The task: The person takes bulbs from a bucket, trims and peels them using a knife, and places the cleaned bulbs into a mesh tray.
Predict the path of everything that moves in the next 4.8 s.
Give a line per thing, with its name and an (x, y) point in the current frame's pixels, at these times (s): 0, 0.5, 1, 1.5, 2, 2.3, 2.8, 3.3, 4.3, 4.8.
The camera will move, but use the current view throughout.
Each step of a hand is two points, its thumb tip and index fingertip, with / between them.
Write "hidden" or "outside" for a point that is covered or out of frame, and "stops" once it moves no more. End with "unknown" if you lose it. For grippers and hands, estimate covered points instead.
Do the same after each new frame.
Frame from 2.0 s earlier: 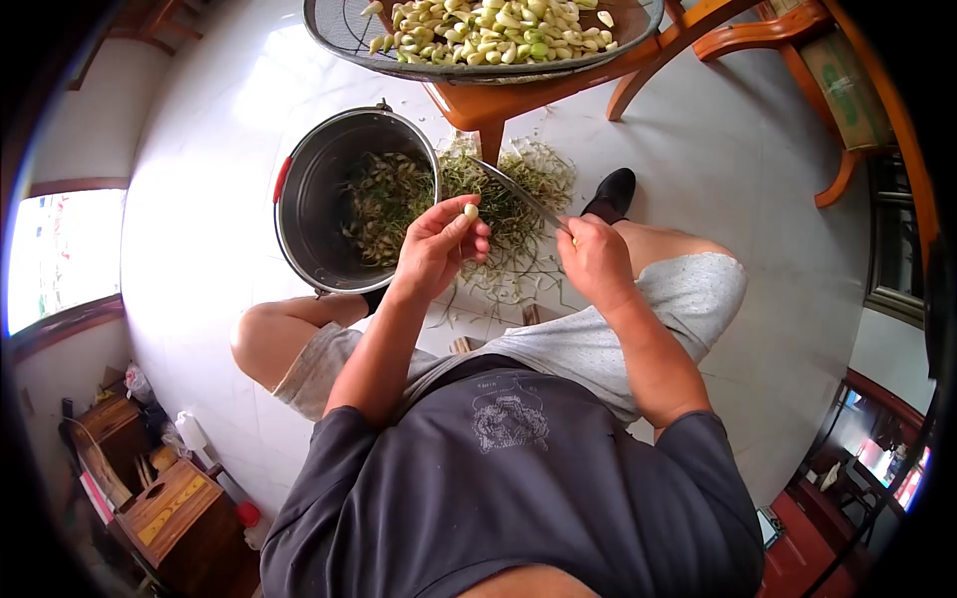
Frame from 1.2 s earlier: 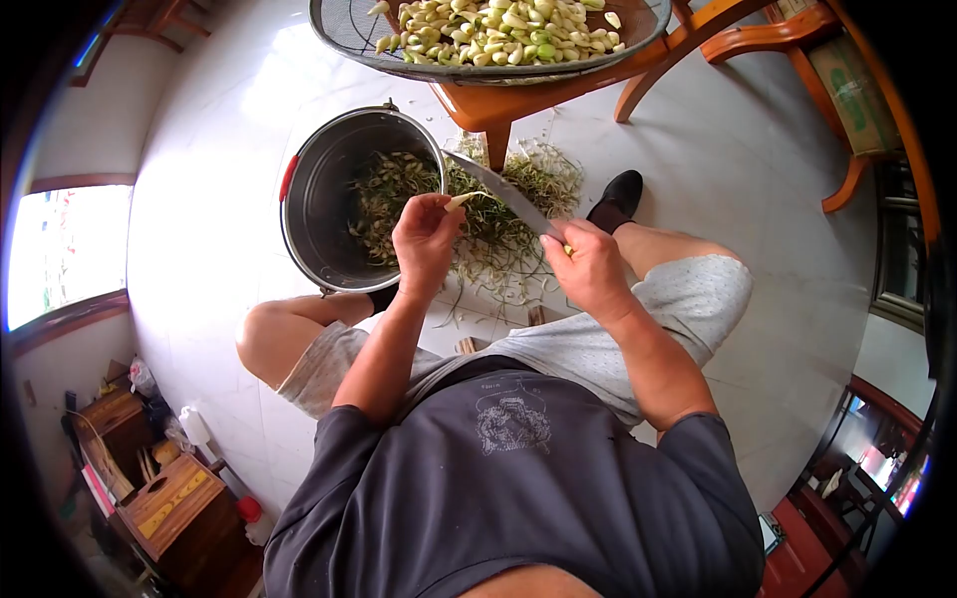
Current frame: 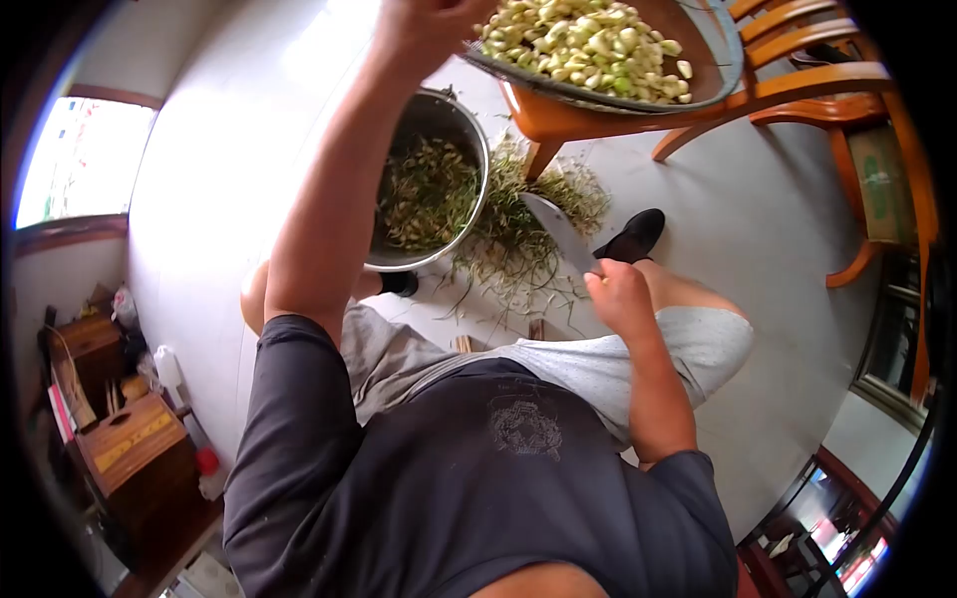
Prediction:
steel knife with yellow handle: (570, 242) (544, 238) (531, 240) (533, 237) (545, 232) (545, 250) (542, 252) (588, 234) (556, 240) (575, 242)
small pale bulb with stem: hidden hidden hidden (400, 171) (500, 209) (508, 215) (519, 224) (517, 227) (517, 216) (501, 188)
left hand: (494, 3)/outside (397, 188)/(392, 196) (403, 183)/(402, 183) (402, 172)/(403, 173) (496, 208)/(504, 214) (521, 231)/(530, 232) (513, 235)/(525, 233) (520, 229)/(525, 232) (518, 221)/(515, 214) (497, 191)/(501, 183)
right hand: (589, 275)/(599, 280) (565, 266)/(577, 270) (557, 266)/(561, 263) (564, 266)/(572, 266) (576, 268)/(575, 251) (580, 278)/(576, 255) (578, 278)/(574, 255) (606, 265)/(606, 258) (577, 268)/(573, 254) (594, 273)/(597, 272)

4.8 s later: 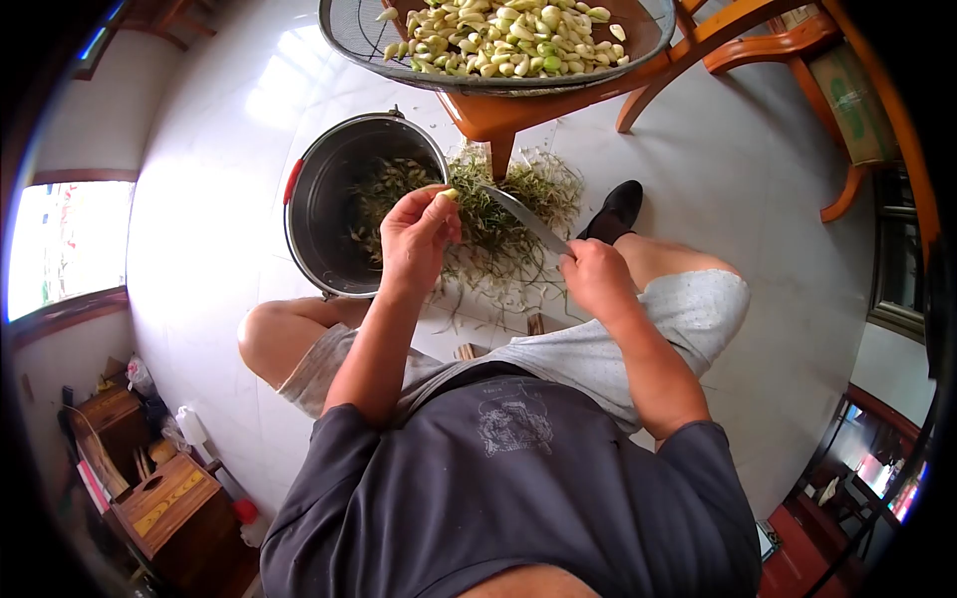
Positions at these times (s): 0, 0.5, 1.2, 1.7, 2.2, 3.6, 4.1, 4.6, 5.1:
steel knife with yellow handle: (540, 230) (545, 221) (506, 226) (509, 225) (503, 235) (534, 218) (529, 215) (521, 227) (509, 239)
small pale bulb with stem: hidden hidden hidden (363, 214) (461, 227) (447, 204) (455, 206) (473, 213) (463, 225)
left hand: (444, 198)/(448, 189) (397, 52)/(392, 69) (365, 238)/(366, 236) (358, 222)/(356, 221) (464, 234)/(456, 231) (447, 209)/(451, 203) (440, 203)/(444, 206) (462, 214)/(465, 210) (466, 219)/(461, 213)
right hand: (565, 257)/(569, 255) (567, 254)/(576, 253) (531, 250)/(536, 245) (538, 253)/(544, 249) (539, 260)/(534, 247) (557, 247)/(563, 248) (552, 249)/(554, 242) (544, 256)/(542, 244) (543, 258)/(538, 243)

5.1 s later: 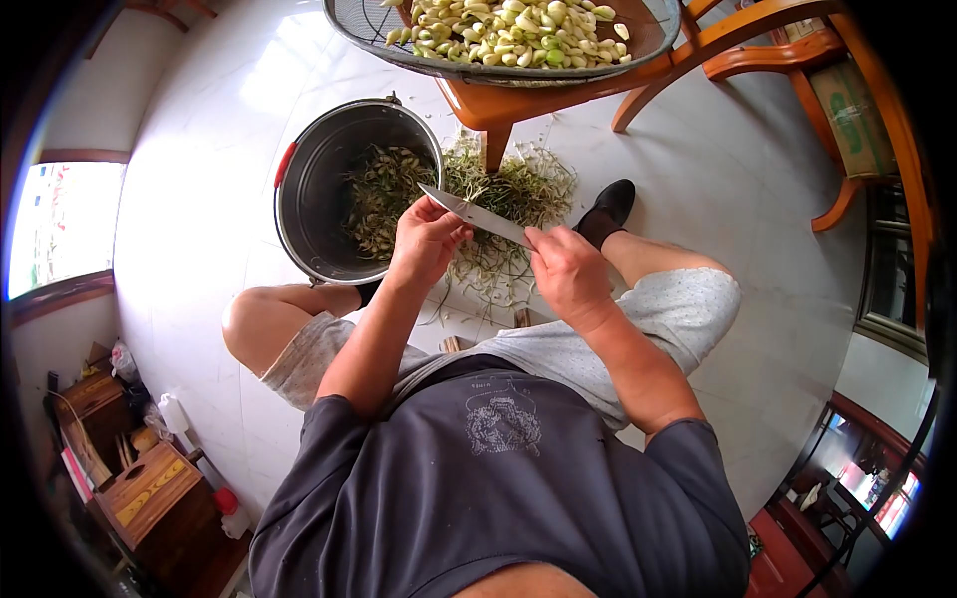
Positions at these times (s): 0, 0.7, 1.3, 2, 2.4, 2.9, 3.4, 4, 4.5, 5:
steel knife with yellow handle: (502, 229) (538, 212) (513, 221) (495, 213) (496, 220) (498, 216) (482, 225) (487, 228) (515, 221) (513, 202)
small pale bulb with stem: (456, 214) (483, 99) hidden hidden hidden hidden hidden hidden hidden hidden
small pale bulb with stem: hidden hidden hidden hidden hidden (357, 173) (440, 200) (451, 207) (461, 212) (422, 187)
left hand: (460, 207)/(455, 201) (478, 103)/(473, 105) (347, 179)/(351, 184) (362, 193)/(360, 196) (361, 205)/(358, 203) (360, 176)/(364, 179) (444, 211)/(448, 207) (450, 214)/(458, 212) (457, 218)/(464, 212) (430, 191)/(426, 183)
right hand: (536, 250)/(531, 234) (557, 241)/(567, 242) (537, 248)/(543, 244) (518, 235)/(523, 234) (526, 248)/(525, 241) (530, 248)/(527, 235) (523, 249)/(515, 228) (526, 245)/(520, 228) (549, 245)/(540, 231) (539, 235)/(537, 226)

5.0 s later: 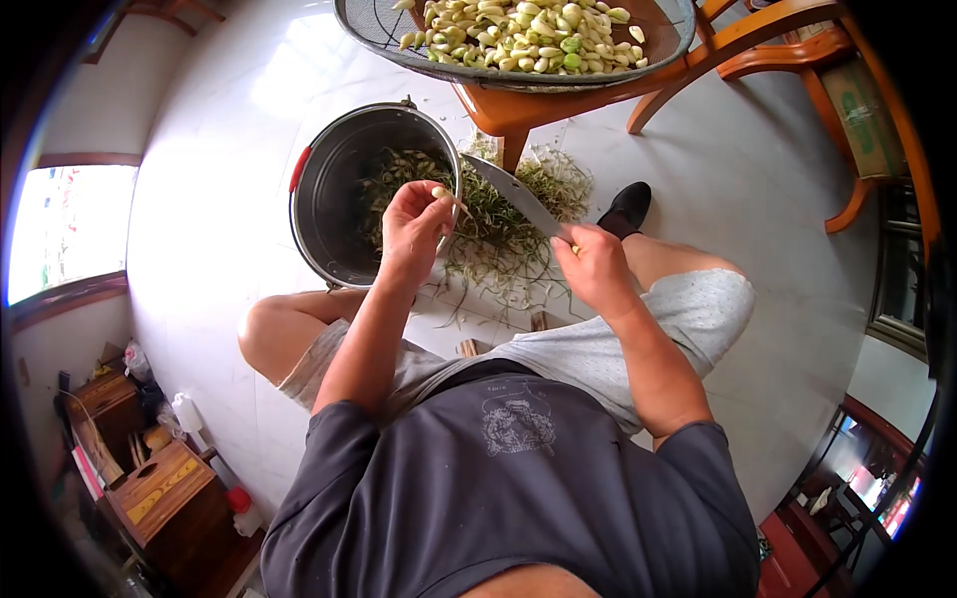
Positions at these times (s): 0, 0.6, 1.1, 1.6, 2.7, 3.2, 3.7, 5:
steel knife with yellow handle: (531, 208) (519, 220) (544, 226) (547, 221) (507, 223) (507, 225) (521, 223) (512, 235)
small pale bulb with stem: (440, 193) (470, 199) (455, 177) hidden hidden hidden hidden hidden
small pale bulb with stem: hidden hidden hidden hidden hidden (365, 175) (390, 169) hidden
left hand: (448, 197)/(443, 189) (472, 202)/(462, 204) (444, 180)/(444, 185) outside (373, 183)/(369, 176) (373, 175)/(369, 180) (389, 177)/(395, 172) (488, 220)/(502, 228)
right hand: (557, 242)/(555, 232) (548, 248)/(544, 233) (567, 254)/(572, 259) (570, 252)/(582, 256) (534, 245)/(536, 240) (533, 245)/(534, 239) (550, 249)/(554, 245) (552, 258)/(543, 235)

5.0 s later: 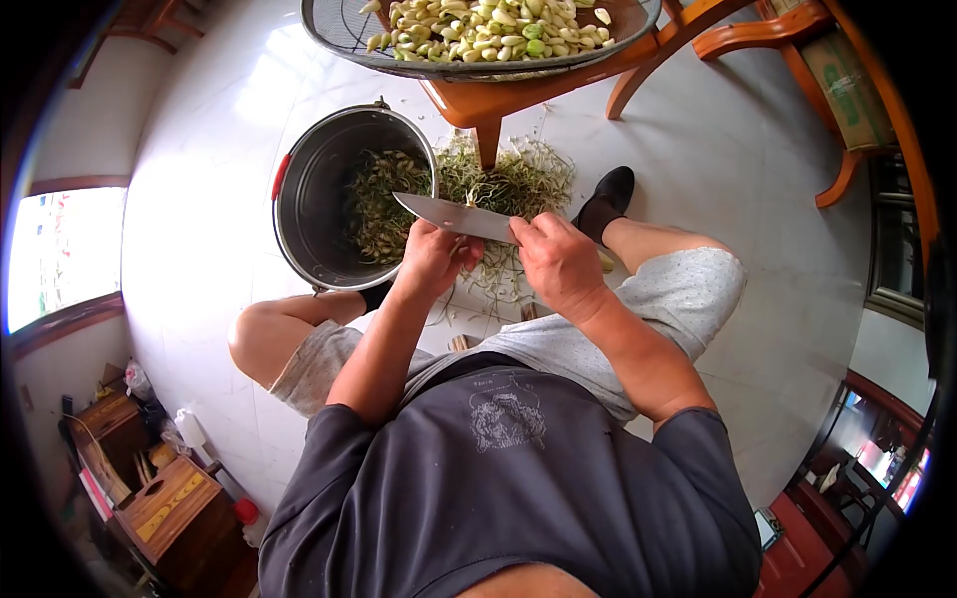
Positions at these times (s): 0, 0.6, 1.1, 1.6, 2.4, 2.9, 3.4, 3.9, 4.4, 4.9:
steel knife with yellow handle: (486, 224) (519, 202) (509, 206) (497, 213) (540, 193) (547, 187) (568, 179) (542, 169) (544, 172) (551, 183)
small pale bulb with stem: hidden (448, 196) (443, 200) (452, 203) (461, 183) hidden hidden hidden hidden hidden
left hand: (462, 212)/(477, 218) (447, 201)/(452, 188) (450, 205)/(439, 194) (459, 204)/(446, 204) (446, 180)/(469, 171) (452, 13)/(479, 26) (499, 271)/(501, 264) (387, 205)/(368, 206) (385, 201)/(380, 201) (373, 188)/(370, 167)
right hand: (528, 245)/(517, 222) (545, 228)/(548, 221) (531, 233)/(527, 222) (528, 240)/(526, 235) (559, 224)/(567, 227) (561, 219)/(570, 223) (571, 208)/(576, 216) (543, 202)/(547, 207) (546, 206)/(550, 215) (558, 216)/(559, 219)

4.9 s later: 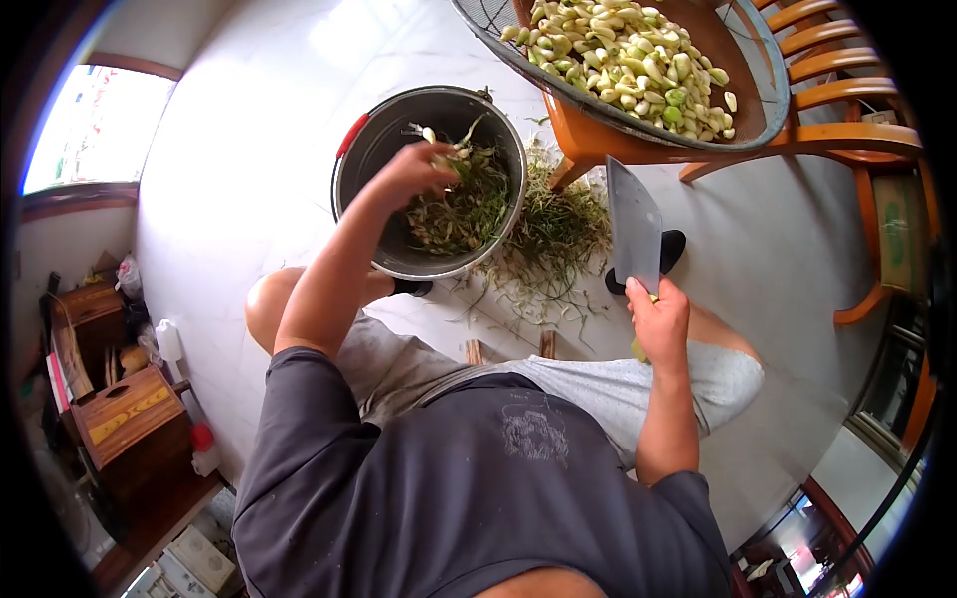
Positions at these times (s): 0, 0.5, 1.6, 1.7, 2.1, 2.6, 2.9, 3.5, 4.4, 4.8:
steel knife with yellow handle: (637, 247) (635, 239) (593, 257) (590, 262) (581, 270) (577, 269) (616, 254) (594, 254) (602, 265) (593, 264)
small pale bulb with stem: hidden hidden (529, 215) (545, 225) (565, 242) (565, 244) (547, 233) (538, 226) (542, 215) hidden
left hand: (455, 180)/(455, 156) (448, 181)/(436, 192) (522, 214)/(535, 217) (536, 222)/(548, 228) (553, 239)/(565, 244) (559, 249)/(568, 256) (551, 236)/(553, 233) (536, 225)/(532, 217) (538, 219)/(535, 209) (630, 32)/(622, 30)
right hand: (633, 281)/(631, 282) (627, 275)/(627, 278) (612, 297)/(612, 284) (612, 296)/(612, 283) (610, 302)/(609, 280) (608, 300)/(607, 276) (632, 291)/(630, 291) (605, 291)/(604, 279) (620, 300)/(619, 305) (609, 298)/(616, 304)

